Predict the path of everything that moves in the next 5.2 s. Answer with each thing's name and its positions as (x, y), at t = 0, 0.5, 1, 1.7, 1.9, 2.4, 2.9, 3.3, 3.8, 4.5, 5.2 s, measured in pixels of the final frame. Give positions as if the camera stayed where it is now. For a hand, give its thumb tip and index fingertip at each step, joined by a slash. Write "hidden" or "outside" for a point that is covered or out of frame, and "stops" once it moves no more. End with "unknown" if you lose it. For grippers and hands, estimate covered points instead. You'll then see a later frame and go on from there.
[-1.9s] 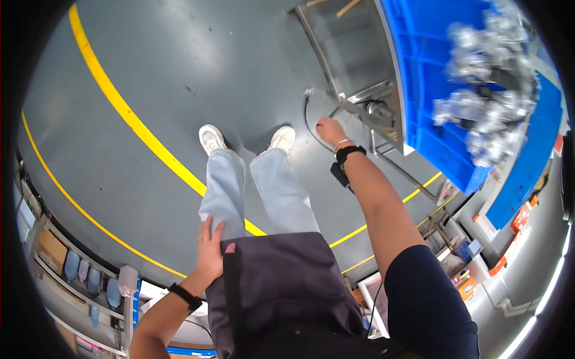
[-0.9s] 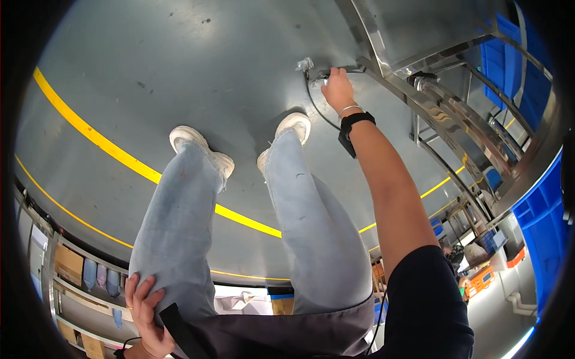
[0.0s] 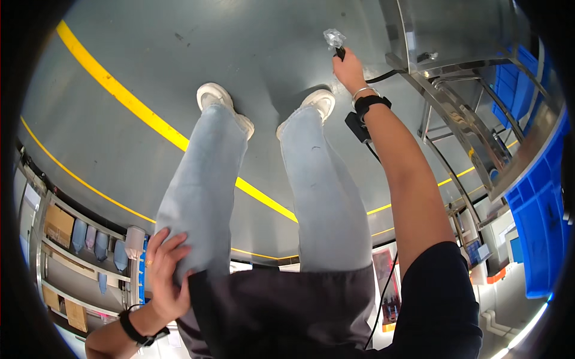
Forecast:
black strap with foil-wrapped ends: (376, 80) (337, 233) hidden hidden hidden hidden hidden hidden hidden hidden hidden
left hand: (187, 271)/(186, 252) (237, 267)/(227, 244) unknown
right hand: (335, 58)/(339, 57) (329, 254)/(332, 227) unknown

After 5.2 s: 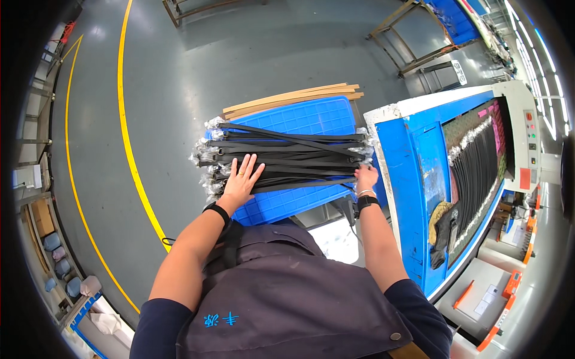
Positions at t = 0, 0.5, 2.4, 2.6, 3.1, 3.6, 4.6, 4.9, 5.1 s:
black strap with foil-wrapped ends: hidden hidden (284, 164) (285, 165) (290, 178) hidden hidden hidden hidden
right hand: (362, 164)/(363, 165) (365, 167)/(371, 167) (303, 186)/(307, 182) (308, 190)/(309, 186) (354, 183)/(355, 177) (340, 187)/(342, 157) (345, 152)/(365, 145) (345, 148)/(361, 141) (343, 150)/(354, 144)

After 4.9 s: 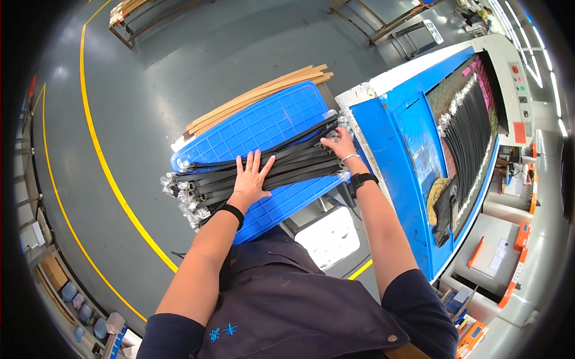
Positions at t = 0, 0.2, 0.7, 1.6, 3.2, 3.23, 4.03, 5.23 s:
black strap with foil-wrapped ends: hidden hidden hidden hidden (183, 185) (183, 184) (192, 176) (67, 175)
right hand: (321, 140)/(338, 128) (318, 144)/(330, 132) (328, 133)/(332, 138) (312, 140)/(322, 121) unknown

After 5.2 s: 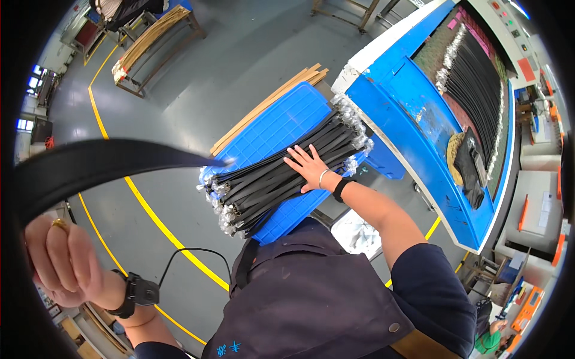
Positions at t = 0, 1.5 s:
black strap with foil-wrapped ends: (112, 157) (307, 189)
right hand: (304, 191)/(286, 158) (344, 184)/(344, 166)

